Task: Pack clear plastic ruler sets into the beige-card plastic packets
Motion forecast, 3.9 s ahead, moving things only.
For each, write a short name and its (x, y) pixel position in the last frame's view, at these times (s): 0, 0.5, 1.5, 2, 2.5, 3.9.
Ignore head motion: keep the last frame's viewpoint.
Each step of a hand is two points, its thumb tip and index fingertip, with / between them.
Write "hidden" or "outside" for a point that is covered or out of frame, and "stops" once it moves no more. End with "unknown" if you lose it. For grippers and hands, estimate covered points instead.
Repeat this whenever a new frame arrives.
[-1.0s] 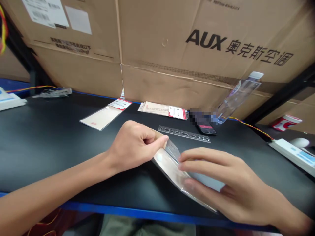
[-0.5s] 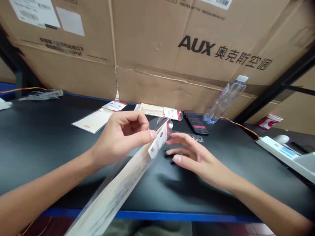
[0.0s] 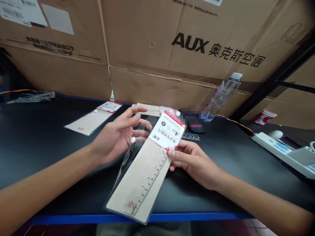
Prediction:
beige-card plastic ruler packet: (147, 167) (151, 163) (168, 138) (157, 106) (155, 110) (155, 110)
beige-card plastic ruler packet: (94, 119) (94, 119) (94, 119) (94, 119) (108, 118) (122, 163)
clear plastic stencil ruler: (191, 136) (191, 136) (181, 133) (178, 132) (167, 143) (191, 190)
left hand: (146, 119)/(149, 114) (159, 141)/(159, 140) (156, 146)/(158, 137) (153, 106)/(153, 100) (147, 97)/(141, 96) (151, 139)/(149, 141)
right hand: (170, 153)/(161, 146) (173, 148)/(165, 143) (174, 144)/(167, 139) (174, 151)/(169, 139) (178, 153)/(167, 147) (166, 145)/(161, 138)

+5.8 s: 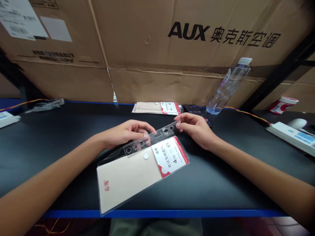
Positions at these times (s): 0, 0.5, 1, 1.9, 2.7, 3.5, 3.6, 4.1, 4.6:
beige-card plastic ruler packet: (142, 172) (142, 179) (141, 180) (142, 178) (143, 173) (142, 163) (142, 158) (145, 153) (146, 154)
clear plastic stencil ruler: (150, 139) (159, 135) (157, 138) (148, 173) (136, 179) (138, 172) (136, 166) (139, 160) (140, 161)
left hand: (151, 138)/(157, 135) (148, 143)/(157, 138) (148, 146)/(158, 141) (150, 145)/(158, 141) (152, 144)/(156, 140) (152, 132)/(153, 131) (150, 125)/(152, 129) (152, 128)/(155, 132) (152, 136)/(156, 132)
right hand: (177, 125)/(175, 121) (181, 117)/(181, 113) (180, 119)/(179, 114) (172, 135)/(169, 129) (170, 142)/(167, 140) (169, 144)/(167, 138) (170, 142)/(168, 134) (171, 138)/(168, 134) (171, 138)/(171, 138)

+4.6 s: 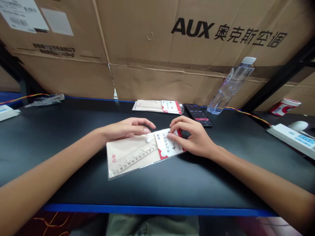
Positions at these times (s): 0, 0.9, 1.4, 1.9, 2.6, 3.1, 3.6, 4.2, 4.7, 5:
beige-card plastic ruler packet: (145, 151) (144, 159) (146, 161) (148, 152) (152, 105) (160, 103) (158, 78) (107, 91) (163, 92) (174, 106)
clear plastic stencil ruler: (139, 158) (138, 163) (142, 169) (145, 160) (155, 115) (162, 114) (160, 97) (126, 95) (132, 99) (136, 102)
left hand: (152, 133)/(156, 129) (151, 146)/(155, 136) (156, 148)/(147, 135) (159, 141)/(144, 129) (149, 118)/(149, 108) (153, 135)/(162, 109) (149, 124)/(156, 118) (156, 136)/(150, 105) (157, 137)/(157, 118) (156, 137)/(159, 119)
right hand: (171, 136)/(171, 136) (169, 140)/(170, 140) (171, 139)/(172, 139) (172, 134)/(169, 129) (169, 147)/(161, 126) (168, 148)/(158, 125) (167, 148)/(158, 131) (167, 148)/(158, 133) stops

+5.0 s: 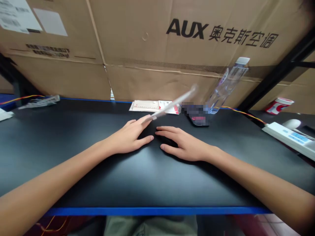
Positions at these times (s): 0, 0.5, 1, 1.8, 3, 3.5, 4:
beige-card plastic ruler packet: (170, 106) (129, 105) (132, 103) (139, 99) (148, 91) (184, 149) (134, 113)
clear plastic stencil ruler: (132, 103) (138, 107) (140, 106) (147, 107) (155, 107) hidden hidden
left hand: (153, 137)/(156, 119) (153, 137)/(152, 118) (153, 138)/(153, 118) (153, 139)/(156, 118) (154, 143)/(161, 128) (157, 150)/(163, 129) (150, 129)/(152, 122)

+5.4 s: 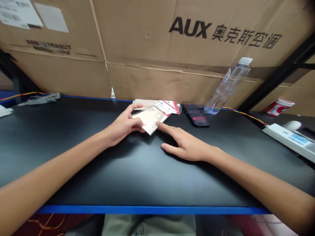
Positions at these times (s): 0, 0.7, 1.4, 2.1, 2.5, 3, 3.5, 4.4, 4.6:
beige-card plastic ruler packet: (156, 115) (155, 106) (158, 106) (157, 107) (157, 106) (154, 105) stops
left hand: (144, 124)/(145, 105) (134, 110)/(136, 104) (139, 116)/(141, 106) (136, 114)/(140, 106) (138, 117)/(142, 106) (139, 121)/(136, 101) (144, 127)/(143, 116) (147, 121)/(145, 115) (140, 118)/(136, 110)
right hand: (165, 146)/(156, 123) (164, 147)/(155, 133) stops

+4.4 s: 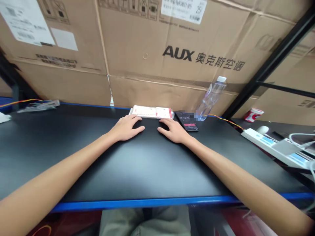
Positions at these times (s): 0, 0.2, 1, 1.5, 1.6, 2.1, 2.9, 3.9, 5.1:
beige-card plastic ruler packet: (153, 112) (153, 112) (153, 112) (149, 113) (149, 113) (146, 113) (142, 126) (143, 139) (142, 137)
left hand: (145, 127)/(143, 121) (138, 124)/(135, 117) (135, 118)/(129, 114) (133, 117)/(128, 118) (133, 115)/(128, 118) (132, 113)/(131, 107) (137, 122)/(133, 121) (147, 131)/(146, 131) (145, 125)/(142, 127)
right hand: (159, 128)/(159, 122) (160, 128)/(160, 122) (166, 122)/(167, 118) (166, 122)/(165, 116) (166, 122)/(165, 116) (166, 118)/(166, 117) (159, 123)/(160, 113) (155, 127)/(155, 128) (148, 131)/(144, 126)

